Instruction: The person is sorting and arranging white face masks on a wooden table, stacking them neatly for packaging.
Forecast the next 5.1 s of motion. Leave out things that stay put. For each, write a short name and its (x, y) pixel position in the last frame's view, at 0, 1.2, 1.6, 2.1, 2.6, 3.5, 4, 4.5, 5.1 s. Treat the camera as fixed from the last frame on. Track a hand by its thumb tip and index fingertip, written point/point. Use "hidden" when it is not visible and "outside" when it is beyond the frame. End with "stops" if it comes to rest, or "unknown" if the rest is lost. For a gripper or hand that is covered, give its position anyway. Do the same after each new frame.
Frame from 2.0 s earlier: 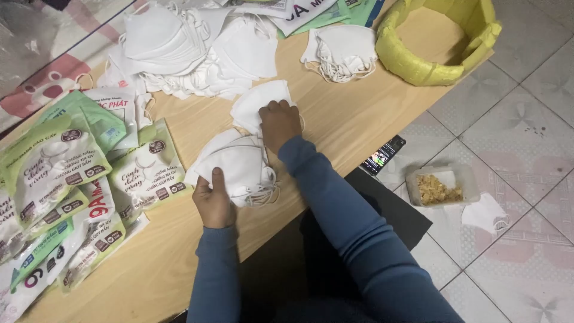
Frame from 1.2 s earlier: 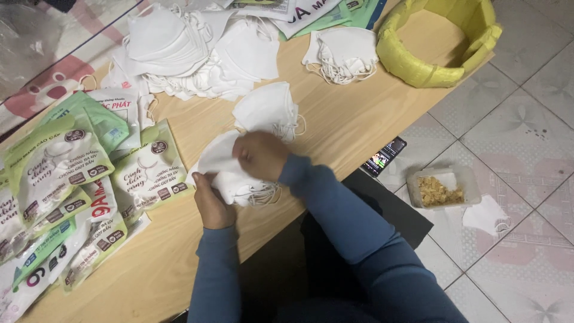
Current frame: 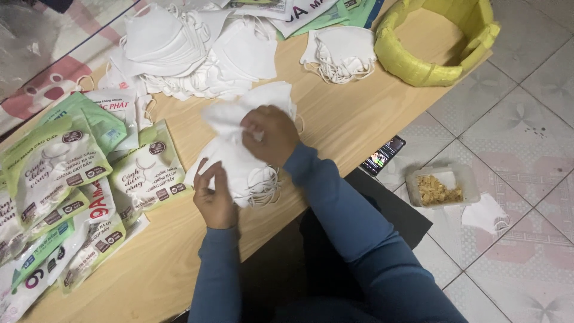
white face mask: (235, 119) (232, 161) hidden hidden hidden hidden hidden hidden hidden
white face mask: hidden (255, 102) (218, 162) (228, 160) hidden hidden hidden hidden hidden
white face mask: hidden hidden (264, 108) (260, 103) (256, 105) (224, 147) (226, 162) hidden hidden
white face mask: hidden hidden hidden hidden hidden (268, 103) (259, 103) (257, 108) (227, 159)
left hand: (221, 169)/(221, 163) (221, 171)/(192, 159) (202, 167)/(207, 159) (217, 167)/(212, 160) (219, 167)/(212, 160) (191, 175)/(218, 160) (216, 168)/(207, 161) (220, 172)/(191, 162) (211, 172)/(217, 174)
right hand: (244, 134)/(245, 127) (259, 114)/(258, 111) (230, 178)/(226, 175) (263, 128)/(263, 120) (269, 111)/(269, 105) (238, 149)/(241, 145) (266, 121)/(268, 113) (271, 112)/(269, 114) (253, 126)/(250, 128)

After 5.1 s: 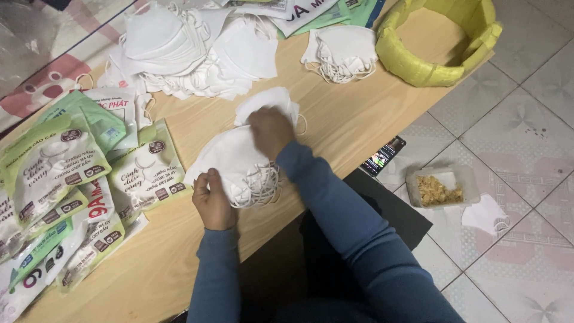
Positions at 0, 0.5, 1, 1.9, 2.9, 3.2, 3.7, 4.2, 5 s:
stack of white face masks: (233, 167) (232, 167) (225, 169) (229, 170) (233, 167) (232, 168) (235, 175) (239, 171) (268, 112)
white face mask: (265, 102) (260, 106) (222, 160) (227, 159) hidden hidden hidden hidden hidden
white face mask: hidden hidden (267, 111) (261, 107) (259, 108) (258, 108) (223, 154) (223, 159) hidden
left hand: (212, 171)/(218, 173) (218, 170)/(217, 176) (202, 165)/(214, 157) (221, 165)/(214, 158) (219, 168)/(217, 163) (220, 168)/(216, 163) (215, 171)/(206, 163) (213, 169)/(209, 161) (179, 172)/(170, 165)
right hand: (254, 125)/(251, 127) (271, 116)/(270, 114) (237, 164)/(239, 163) (275, 121)/(274, 120) (273, 123)/(273, 113) (270, 123)/(270, 121) (235, 155)/(235, 152) (224, 155)/(223, 154) (269, 134)/(257, 104)

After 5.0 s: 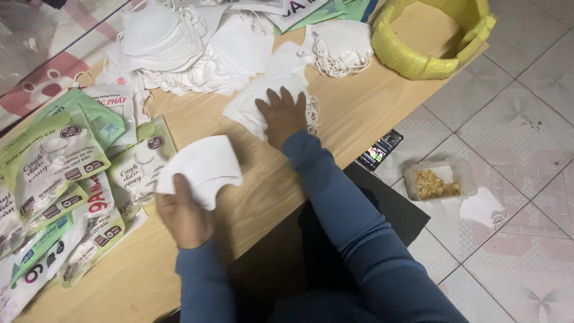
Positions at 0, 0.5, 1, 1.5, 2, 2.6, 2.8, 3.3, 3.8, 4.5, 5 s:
small stack of white face masks: (203, 169) (233, 171) (239, 171) (225, 173) (226, 170) (245, 187) (249, 190) (241, 175) (238, 173) (237, 166) (238, 166)
white face mask: hidden (269, 105) (237, 113) (221, 167) (222, 169) hidden hidden hidden hidden hidden hidden
white face mask: hidden hidden hidden (281, 132) (270, 140) (242, 182) (242, 184) (237, 170) (232, 169) hidden hidden
white face mask: hidden hidden hidden hidden hidden hidden hidden (264, 103) (252, 112) (233, 159) (234, 159)
left hand: (179, 167)/(171, 161) (220, 171)/(202, 159) (215, 168)/(215, 159) (208, 166)/(210, 165) (209, 164)/(204, 163) (208, 164)/(213, 147) (242, 172)/(213, 150) (227, 173)/(202, 153) (224, 173)/(185, 158) (224, 171)/(224, 160) (224, 173)/(224, 164)
right hand: (268, 131)/(256, 102) (283, 107)/(284, 96) (257, 112)/(255, 109) (228, 155)/(228, 149) (271, 126)/(271, 114) (235, 167)/(234, 164) (226, 161)/(226, 160) (276, 111)/(277, 106) (265, 111)/(262, 108) (261, 116)/(257, 106) (281, 115)/(280, 113)

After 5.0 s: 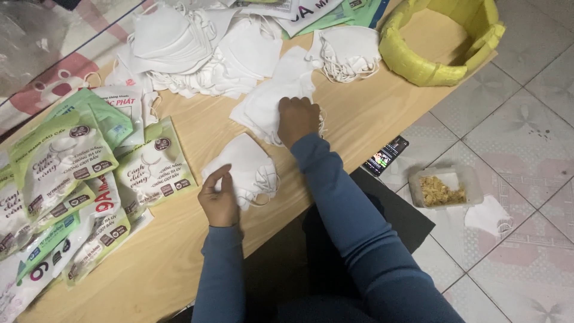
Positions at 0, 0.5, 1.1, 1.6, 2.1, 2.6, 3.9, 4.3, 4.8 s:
white face mask: (269, 106) (272, 107) (273, 107) (274, 108) (249, 109) (226, 161) (237, 163) stops
white face mask: hidden hidden hidden hidden hidden hidden (273, 110) (270, 114) (267, 121)
left hand: (228, 175)/(229, 166) (229, 175)/(229, 166) (228, 175)/(228, 165) (228, 174)/(228, 166) (224, 170)/(224, 165) (181, 172)/(202, 158) (221, 176)/(220, 166) stops
right hand: (286, 119)/(285, 116) (294, 106)/(298, 103) (292, 106)/(306, 83) (292, 108)/(300, 86) (270, 106)/(274, 84) (243, 144)/(242, 136) (294, 110)/(299, 101) (290, 93)/(290, 91) (282, 116)/(285, 100)

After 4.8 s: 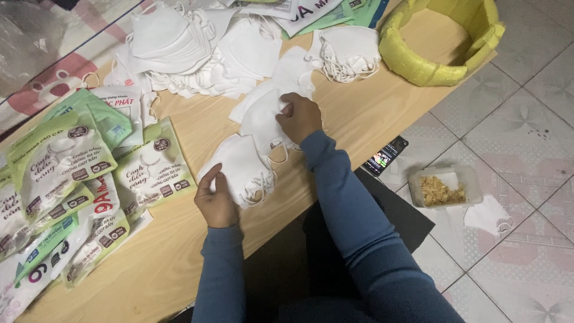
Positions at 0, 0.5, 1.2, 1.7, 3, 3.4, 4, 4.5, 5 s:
white face mask: (265, 120) (238, 123) (240, 160) (237, 161) hidden hidden hidden hidden hidden
white face mask: hidden hidden hidden hidden hidden (273, 107) (232, 154) (237, 161) (238, 162)
left hand: (220, 175)/(220, 166) (216, 167)/(219, 163) (206, 172)/(220, 171) (199, 168)/(213, 162) (206, 165)/(223, 167) (220, 171)/(210, 163) (198, 168)/(220, 160) (224, 171)/(217, 164) (221, 173)/(219, 163)
right hand: (281, 116)/(284, 99) (263, 106)/(264, 98) (247, 132)/(253, 131) (240, 137)/(249, 132) (223, 180)/(226, 177) (271, 131)/(271, 118) (230, 158)/(232, 159) (276, 131)/(278, 114) (282, 124)/(281, 115)

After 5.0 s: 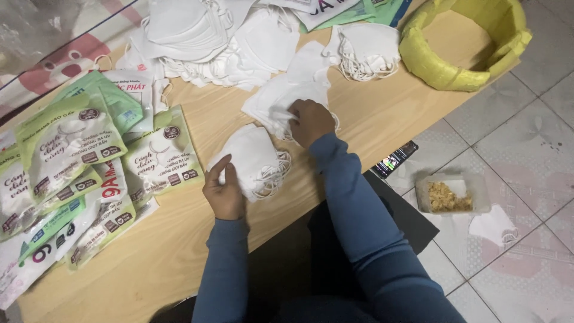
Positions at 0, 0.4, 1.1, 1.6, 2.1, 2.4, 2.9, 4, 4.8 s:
white face mask: (287, 108) (287, 109) (240, 156) (246, 153) hidden hidden hidden hidden hidden
white face mask: hidden hidden hidden hidden hidden (289, 104) (289, 107) (251, 150) (243, 153)
right hand: (293, 120)/(293, 111) (276, 116)/(287, 109) (246, 151)/(245, 139) (272, 122)/(270, 114) (252, 142)/(250, 135) (288, 128)/(290, 111) (290, 106)/(292, 107) (256, 128)/(262, 108) (303, 116)/(305, 106)

